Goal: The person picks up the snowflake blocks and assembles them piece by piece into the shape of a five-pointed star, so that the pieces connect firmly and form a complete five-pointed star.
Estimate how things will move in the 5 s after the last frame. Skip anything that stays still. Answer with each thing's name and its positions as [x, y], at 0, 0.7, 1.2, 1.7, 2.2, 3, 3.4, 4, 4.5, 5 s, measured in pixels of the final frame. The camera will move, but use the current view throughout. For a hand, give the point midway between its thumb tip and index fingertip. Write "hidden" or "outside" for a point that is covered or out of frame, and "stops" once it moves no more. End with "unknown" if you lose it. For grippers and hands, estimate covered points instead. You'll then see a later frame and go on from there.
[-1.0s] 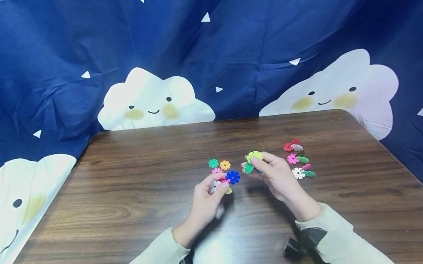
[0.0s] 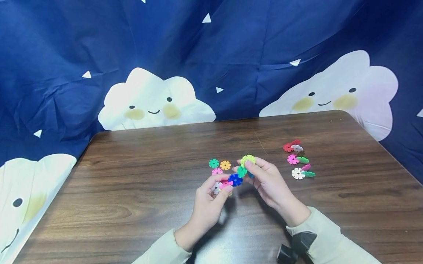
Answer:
snowflake block assembly with dark blue, pink, grey and yellow pieces: [230, 183] [228, 183] [227, 185] [224, 176] [224, 173] [233, 180] [237, 191] [235, 197] [239, 208] [241, 211]
lime, green and light blue snowflake cluster: [245, 166] [244, 168] [240, 171] [234, 159] [232, 156] [227, 161] [221, 183] [218, 190] [221, 199] [224, 203]
left hand: [237, 182] [234, 183] [233, 185] [227, 176] [227, 174] [224, 174] [235, 189] [238, 194] [240, 205] [242, 209]
right hand: [247, 161] [242, 166] [238, 169] [240, 162] [236, 172] [241, 174] [238, 185] [237, 188] [236, 167] [230, 162]

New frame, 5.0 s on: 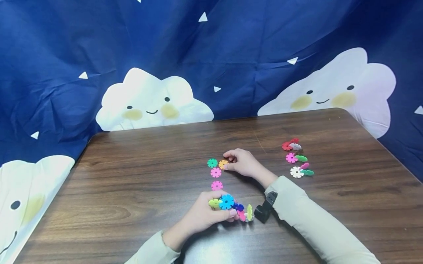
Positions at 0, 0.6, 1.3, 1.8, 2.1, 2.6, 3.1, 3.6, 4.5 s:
snowflake block assembly with dark blue, pink, grey and yellow pieces: [240, 210] [239, 205] [234, 196] [233, 194] [234, 196] [235, 203] [234, 204] [234, 200] [228, 200]
lime, green and light blue snowflake cluster: [222, 202] [221, 198] [215, 190] [213, 189] [215, 191] [216, 194] [217, 195] [216, 189] [209, 187]
orange snowflake block: [223, 164] [226, 164] [232, 162] [232, 177] [231, 182] [231, 186] [231, 188] [231, 185] [224, 181]
left hand: [240, 209] [240, 203] [233, 191] [232, 190] [232, 192] [233, 195] [235, 195] [236, 185] [228, 183]
right hand: [229, 162] [229, 165] [237, 161] [237, 175] [236, 180] [236, 186] [237, 189] [239, 181] [301, 167]

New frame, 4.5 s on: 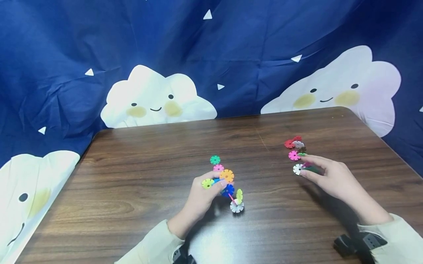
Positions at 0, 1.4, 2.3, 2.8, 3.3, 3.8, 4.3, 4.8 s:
orange snowflake block: [227, 176] [226, 177] [229, 177] stops
white, pink and green snowflake cluster: [303, 168] [303, 166] [278, 156] [244, 159] [240, 162] stops
right hand: [304, 165] [309, 168] [286, 155] [251, 157] [247, 159] [243, 164] stops

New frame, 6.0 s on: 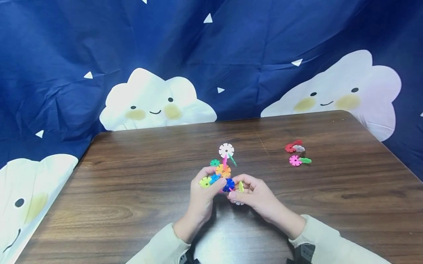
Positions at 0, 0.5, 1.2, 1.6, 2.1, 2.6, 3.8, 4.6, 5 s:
snowflake block assembly with dark blue, pink, grey and yellow pieces: [231, 188] [236, 192] [235, 194] [233, 194] [232, 197] [230, 198] [226, 202] stops
lime, green and light blue snowflake cluster: [210, 181] [218, 196] [218, 200] [216, 200] [214, 203] [213, 204] [209, 209] stops
orange snowflake block: [223, 171] [222, 183] [221, 185] [218, 185] [216, 188] [214, 189] [211, 193] stops
white, pink and green snowflake cluster: [227, 155] [218, 168] [214, 171] [210, 170] [209, 172] [207, 174] [204, 178] stops
left hand: [229, 174] [220, 172] [222, 168] [220, 168] [218, 170] [216, 172] [212, 177] stops
right hand: [234, 191] [240, 192] [239, 194] [243, 178] [239, 170] [228, 187] [222, 188] stops

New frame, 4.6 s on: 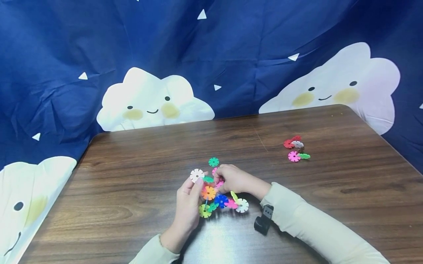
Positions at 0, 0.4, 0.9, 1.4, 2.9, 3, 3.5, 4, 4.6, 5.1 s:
snowflake block assembly with dark blue, pink, grey and yellow pieces: [225, 202] [225, 203] [224, 201] [227, 192] [233, 185] [233, 184] [237, 192] [238, 190] [237, 187] [236, 186]
lime, green and light blue snowflake cluster: [208, 209] [208, 210] [207, 209] [212, 201] [224, 192] [225, 191] [231, 203] [228, 203] stops
orange snowflake block: [208, 193] [209, 194] [208, 194] [213, 188] [226, 183] [226, 182] [228, 191] [225, 191] [222, 190] [220, 190]
white, pink and green snowflake cluster: [201, 177] [201, 178] [200, 179] [204, 176] [212, 180] [212, 179] [212, 187] [208, 186] [205, 183] [205, 183]
hot pink snowflake block: [219, 184] [220, 183] [231, 171] [227, 172] [227, 174] [227, 172] [226, 178] [223, 177] [220, 175] [218, 174]
left hand: [210, 177] [210, 178] [210, 177] [213, 174] [222, 180] [222, 178] [232, 183] [227, 182] [224, 179] [224, 178]
right hand: [222, 189] [222, 188] [230, 174] [230, 171] [229, 174] [229, 173] [227, 175] [251, 157] [295, 150] [300, 152]

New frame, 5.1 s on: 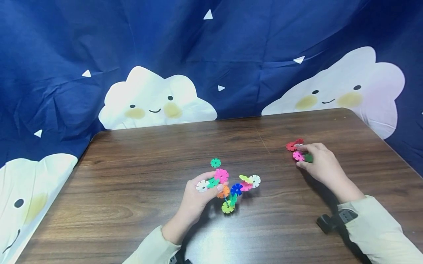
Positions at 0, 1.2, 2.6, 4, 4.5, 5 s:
snowflake block assembly with dark blue, pink, grey and yellow pieces: [239, 188] [240, 190] [247, 199] [242, 205] [243, 201] [239, 195]
lime, green and light blue snowflake cluster: [229, 204] [231, 205] [235, 213] [228, 216] [230, 213] [227, 209]
orange snowflake block: [223, 191] [225, 193] [233, 200] [229, 201] [229, 200] [226, 196]
white, pink and green snowflake cluster: [208, 185] [209, 186] [217, 190] [215, 192] [214, 191] [207, 189]
hot pink snowflake block: [221, 176] [223, 177] [233, 185] [231, 189] [229, 185] [223, 183]
pink, green and brown snowflake cluster: [303, 156] [308, 155] [252, 168] [244, 176] [243, 171] [233, 167]
left hand: [227, 180] [228, 182] [238, 189] [231, 193] [231, 191] [226, 186]
right hand: [303, 155] [307, 157] [247, 172] [239, 183] [238, 166] [263, 152]

